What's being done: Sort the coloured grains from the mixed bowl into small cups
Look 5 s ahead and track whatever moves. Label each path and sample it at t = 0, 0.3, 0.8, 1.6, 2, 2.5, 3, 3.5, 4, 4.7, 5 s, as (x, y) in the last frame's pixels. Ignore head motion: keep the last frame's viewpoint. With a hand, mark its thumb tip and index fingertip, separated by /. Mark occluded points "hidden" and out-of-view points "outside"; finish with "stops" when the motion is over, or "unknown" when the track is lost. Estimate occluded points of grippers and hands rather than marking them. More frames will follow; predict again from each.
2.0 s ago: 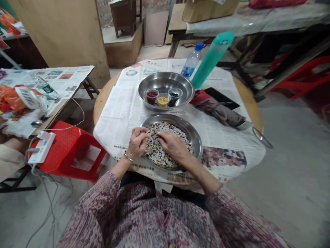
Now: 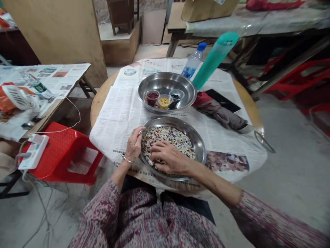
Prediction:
yellow grain: hidden hidden hidden hidden (169, 104) (161, 101) hidden hidden hidden hidden hidden
left hand: (141, 134)/(146, 129) (141, 135)/(147, 130) (141, 135)/(147, 130) (142, 137)/(148, 133) (142, 137)/(148, 134) (142, 138)/(149, 135) (142, 138)/(149, 134) (142, 137)/(149, 135) (141, 137)/(146, 130) (141, 136)/(148, 134) (142, 137)/(148, 134)
right hand: (156, 163)/(154, 164) (170, 148)/(166, 149) (166, 138)/(165, 140) (170, 141)/(166, 141) (171, 103)/(168, 104) (163, 103)/(162, 103) (163, 100)/(162, 102) (165, 160)/(163, 164) (145, 143)/(145, 141) (156, 142)/(155, 137) (166, 169)/(160, 168)

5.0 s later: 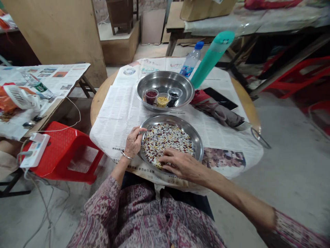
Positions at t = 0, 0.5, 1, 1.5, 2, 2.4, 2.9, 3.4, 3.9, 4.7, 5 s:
black grain: hidden hidden hidden hidden hidden hidden hidden hidden (174, 110) (174, 99) (173, 99)
right hand: (164, 165)/(158, 164) (168, 138)/(165, 133) (166, 145)/(160, 145) (161, 154)/(157, 151) (175, 164)/(177, 171) (170, 131)/(166, 129) (159, 161)/(155, 159) (165, 139)/(161, 138) (175, 111)/(172, 111) (174, 99)/(176, 97) (172, 96)/(176, 96)

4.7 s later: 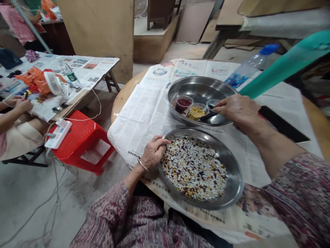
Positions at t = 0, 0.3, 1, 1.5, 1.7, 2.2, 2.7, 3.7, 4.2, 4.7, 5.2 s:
right hand: (212, 110)/(215, 108) (212, 107)/(216, 107) (176, 174)/(175, 178) (182, 162)/(179, 159) (188, 178)/(182, 179) (189, 153)/(185, 146) (178, 174)/(170, 173) (171, 160)/(165, 158) (196, 159)/(186, 157) (185, 164)/(178, 163) (193, 183)/(184, 175)

